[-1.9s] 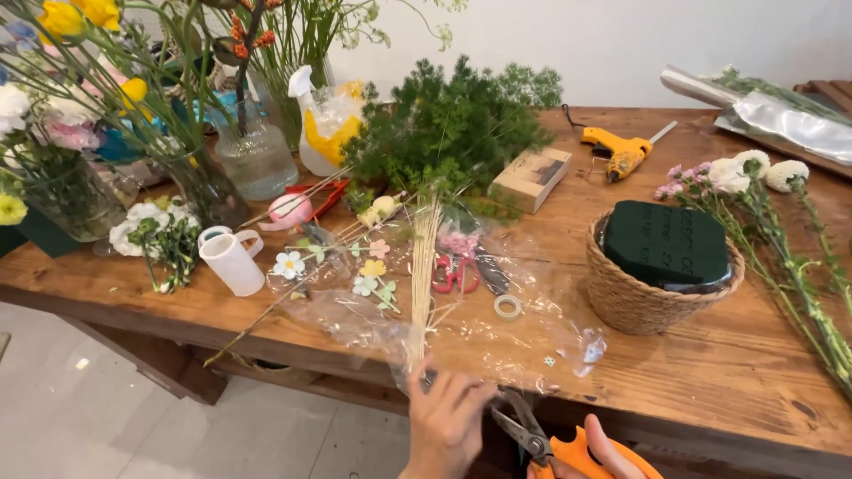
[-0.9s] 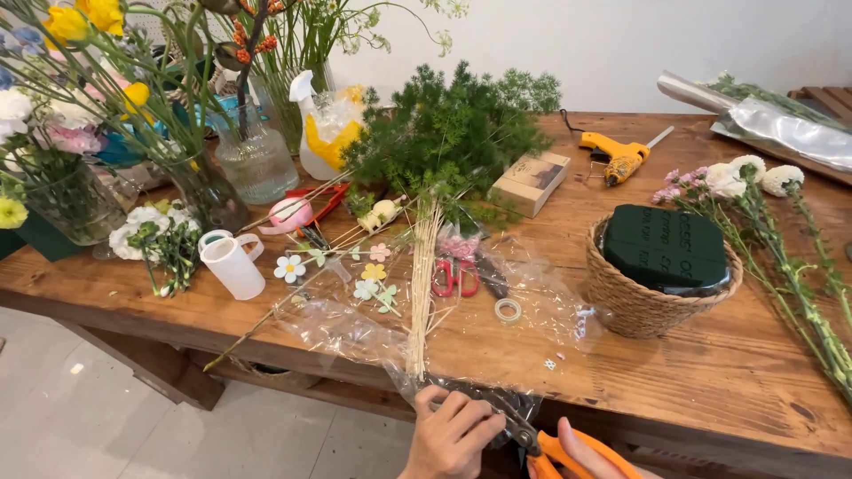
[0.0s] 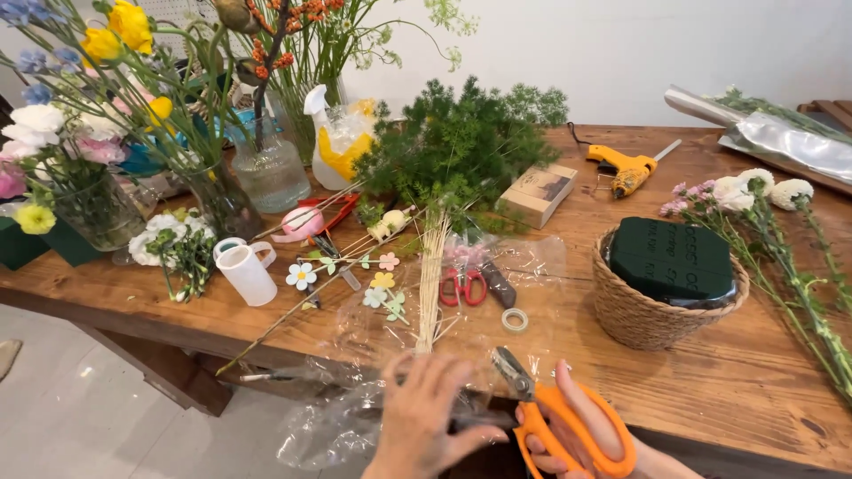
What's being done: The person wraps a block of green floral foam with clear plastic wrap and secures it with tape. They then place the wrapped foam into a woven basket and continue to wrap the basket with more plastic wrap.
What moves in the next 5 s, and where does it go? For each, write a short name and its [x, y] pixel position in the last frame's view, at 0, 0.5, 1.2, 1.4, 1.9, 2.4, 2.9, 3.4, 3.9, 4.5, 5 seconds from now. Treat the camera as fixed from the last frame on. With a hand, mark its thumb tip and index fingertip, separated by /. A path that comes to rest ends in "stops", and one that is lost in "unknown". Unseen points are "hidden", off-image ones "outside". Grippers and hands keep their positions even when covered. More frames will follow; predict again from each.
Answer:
orange-handled shears: [549, 406] [597, 351] [577, 359] stops
clear plastic wrap piece: [359, 412] [349, 340] [400, 341] [394, 279] [404, 316] [494, 404] [467, 409] [399, 184] [457, 202] [601, 164] [615, 240]
clear plastic wrap piece: hidden hidden [641, 371] [642, 386] [655, 382] [675, 404] [729, 384] [828, 82] [589, 202] [592, 214] [592, 214]
left hand: [507, 428]/[470, 366] [381, 348]/[384, 336] [556, 294]/[516, 315] [603, 266]/[581, 283] [629, 271]/[584, 255] [550, 290]/[542, 300] [522, 401]/[496, 355] [390, 184]/[369, 163] [441, 137]/[437, 187] [567, 109]/[543, 101] [619, 277]/[655, 169]
right hand: [560, 360]/[521, 425] [569, 383]/[597, 352] [605, 313]/[567, 241] [617, 320]/[580, 286] [638, 286]/[606, 280] [643, 284]/[625, 301] [777, 240]/[721, 260] outside [639, 158]/[647, 154] [618, 164]/[626, 76] [622, 232]/[582, 218]

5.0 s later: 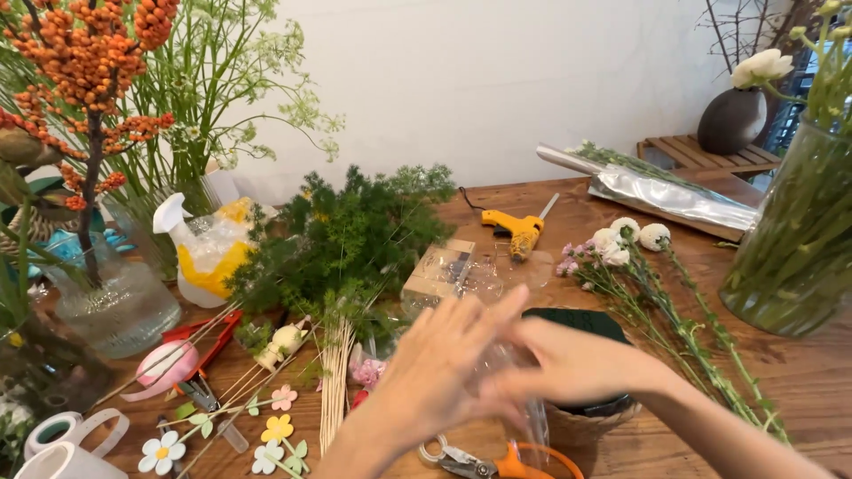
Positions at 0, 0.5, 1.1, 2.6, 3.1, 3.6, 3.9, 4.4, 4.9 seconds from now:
woven basket: [586, 420] [572, 422] [592, 421] [592, 424] [590, 410] [593, 402] [593, 399] [599, 398] [586, 400]
green floral foam block: [579, 339] [574, 356] [594, 357] [595, 357] [597, 353] [596, 349] [593, 345] stops
clear plastic wrap piece: [506, 379] [435, 344] [391, 328] [514, 464] [578, 478] [515, 424] [580, 427] [591, 425] [603, 450]
left hand: [519, 417]/[527, 294] [421, 310]/[419, 317] [389, 306]/[372, 292] [536, 460]/[545, 455] [585, 477]/[591, 460] [526, 405]/[551, 394] [583, 412]/[603, 401] [567, 396]/[599, 411] outside/[601, 424]
right hand: [508, 380]/[469, 348] [543, 440]/[678, 377] [666, 437]/[661, 314] [638, 430]/[632, 418] [605, 438]/[605, 419] [608, 444]/[607, 417] [606, 455]/[605, 419] [606, 452]/[606, 419] [620, 439]/[614, 422]

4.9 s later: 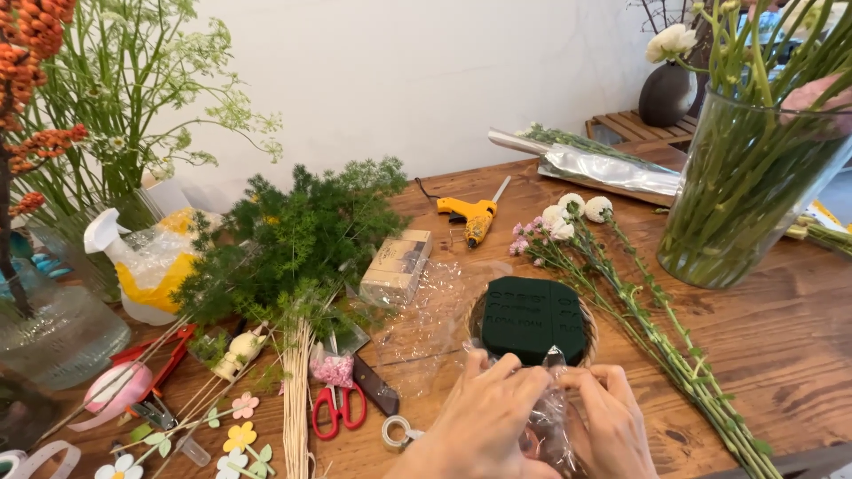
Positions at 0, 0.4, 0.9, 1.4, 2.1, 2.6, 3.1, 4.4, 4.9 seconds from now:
woven basket: [535, 369] [536, 363] [539, 361] [547, 361] [536, 363] [530, 358] [524, 356] [530, 351] [537, 350]
green floral foam block: [532, 317] [530, 312] [533, 309] [540, 304] [531, 308] [521, 300] [515, 300] [523, 295] [525, 295]
clear plastic wrap piece: [549, 412] [542, 384] [541, 391] [551, 369] [532, 365] [528, 354] [516, 352] [502, 333] [485, 322]
left hand: [554, 464]/[542, 388] [527, 388]/[532, 380] [510, 381]/[531, 385] [524, 350]/[540, 361] [521, 383]/[543, 366] [500, 395]/[530, 370] [500, 380]/[522, 364] [503, 366]/[520, 363] [533, 380]/[529, 367]
right hand: [566, 401]/[559, 385] [570, 394]/[559, 378] [556, 389]/[556, 375] [551, 388]/[557, 379] [546, 388]/[557, 372] [542, 381]/[573, 339] [536, 373]/[591, 306] [536, 368]/[592, 314] [540, 366]/[601, 310]

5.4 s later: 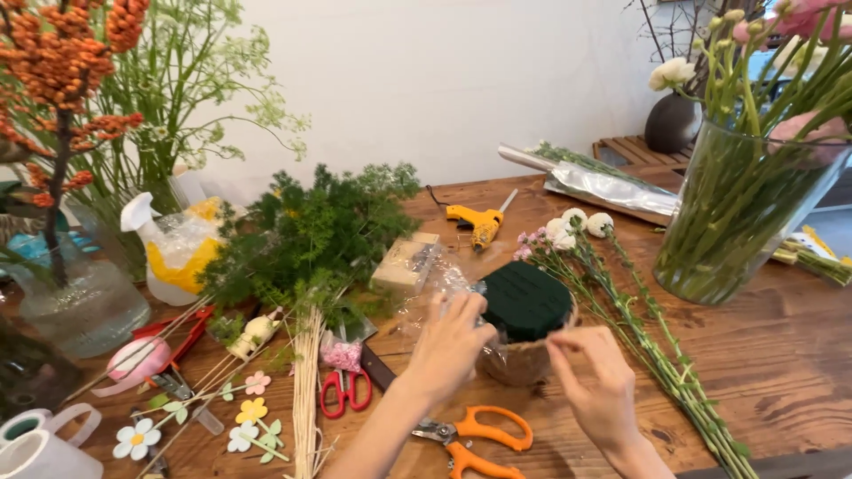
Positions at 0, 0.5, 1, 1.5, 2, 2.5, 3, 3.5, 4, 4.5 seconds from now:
orange-handled shears: [462, 440] [462, 440] [462, 440] [462, 440] hidden hidden hidden hidden hidden [445, 424]
woven basket: [522, 358] [525, 356] [530, 372] [526, 370] [522, 382] [523, 393] [525, 386] [530, 379] [533, 399] [531, 405]
green floral foam block: [524, 298] [531, 300] [531, 316] [528, 318] [526, 365] [524, 372] [526, 366] [529, 355] [535, 353] [537, 351]
clear plastic wrap piece: [459, 306] [476, 302] [462, 291] [467, 290] [469, 326] [471, 322] [484, 298] [498, 301] [494, 305] [494, 308]
left hand: [467, 360]/[486, 338] [495, 329]/[489, 332] [476, 331]/[429, 298] [470, 338]/[468, 323] [476, 326]/[482, 297] [484, 324]/[488, 312] [494, 311]/[488, 301] [515, 306]/[519, 309] [487, 272]/[478, 250] [471, 429]/[472, 420]
right hand: [544, 351]/[549, 331] [538, 352]/[575, 276] [571, 342]/[588, 323] [579, 319]/[575, 301] [607, 337]/[563, 330] [541, 323]/[515, 325] [544, 326]/[511, 332] [546, 307]/[525, 324] [553, 302]/[530, 313] [551, 304]/[528, 330]

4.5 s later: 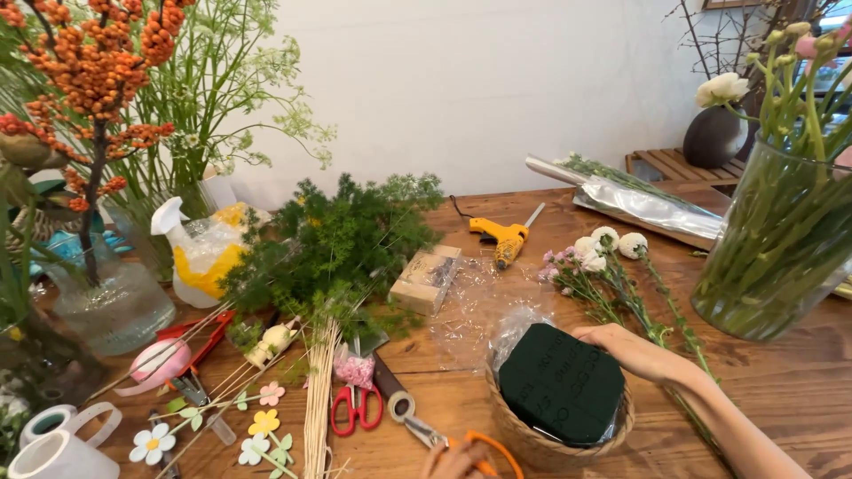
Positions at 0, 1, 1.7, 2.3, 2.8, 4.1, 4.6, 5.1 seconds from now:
red-handled scissors: [355, 403] [355, 403] [355, 403] [355, 403] [351, 391] [430, 330] [528, 344] [577, 364]
woven basket: [552, 440] [554, 435] [555, 440] [563, 435] [556, 416] [552, 424] [572, 427] [594, 418]
green floral foam block: [560, 382] [561, 386] [556, 385] [563, 375] [568, 351] [564, 357] [585, 363] [572, 340]
clear plastic wrap piece: [516, 333] [512, 334] [496, 340] [490, 364] [552, 396] [555, 406] [583, 417] [596, 426]
left hand: [487, 459]/[488, 448] [491, 341]/[504, 346] [487, 356]/[468, 381] [499, 398]/[500, 394] [359, 451]/[389, 417] [444, 292]/[383, 249] [533, 321]/[517, 331] [581, 337]/[564, 348]
right hand: [579, 332]/[552, 359] [581, 328]/[551, 327] [563, 306]/[542, 335] [652, 451]/[613, 400] [581, 431]/[630, 353] [652, 402]/[629, 348] [614, 407]/[608, 334] [618, 401]/[612, 337]

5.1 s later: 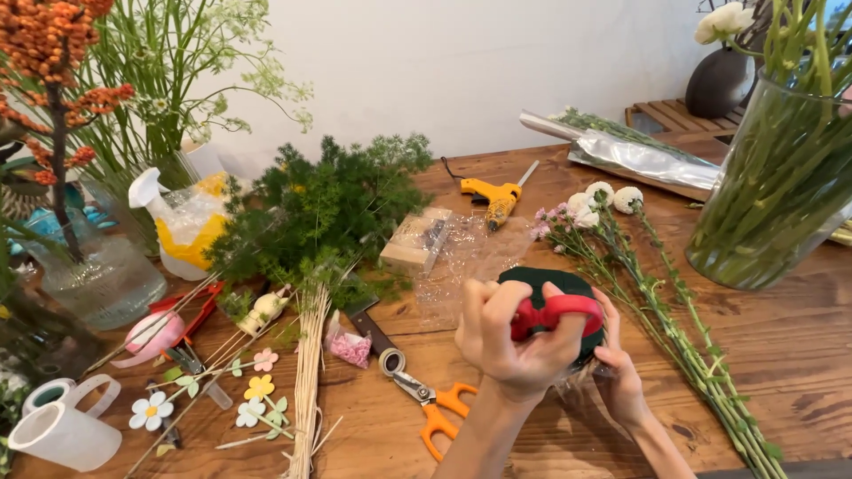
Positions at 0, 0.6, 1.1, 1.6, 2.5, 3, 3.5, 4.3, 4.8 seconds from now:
red-handled scissors: [549, 315] [558, 321] [515, 321] [422, 294] [539, 299] [554, 292] [568, 294] [503, 285] [542, 274]
woven basket: [572, 370] [576, 371] [551, 378] [524, 397] [533, 388] [551, 379] [544, 381] [539, 366] [542, 363]
green floral foam block: [552, 295] [546, 297] [553, 315] [541, 319] [566, 331] [573, 331] [573, 334] [560, 306] [561, 315]
clear plastic wrap piece: [575, 377] [573, 384] [526, 364] [519, 371] [526, 378] [543, 371] [548, 370] [539, 351] [541, 351]
left hand: [546, 287]/[527, 298] [557, 294]/[535, 301] [556, 317]/[536, 291] [425, 258]/[432, 276] [563, 282]/[557, 302] [575, 283]/[566, 303] [603, 300]/[591, 313] [525, 276]/[509, 286] [563, 273]/[530, 294]
right hand: [596, 352]/[593, 290] [546, 406]/[596, 298] [540, 394]/[600, 297] [563, 378]/[553, 362] [558, 385]/[570, 385] [563, 391]/[574, 377] [505, 421]/[594, 372] [507, 370]/[588, 322] [506, 370]/[585, 325]

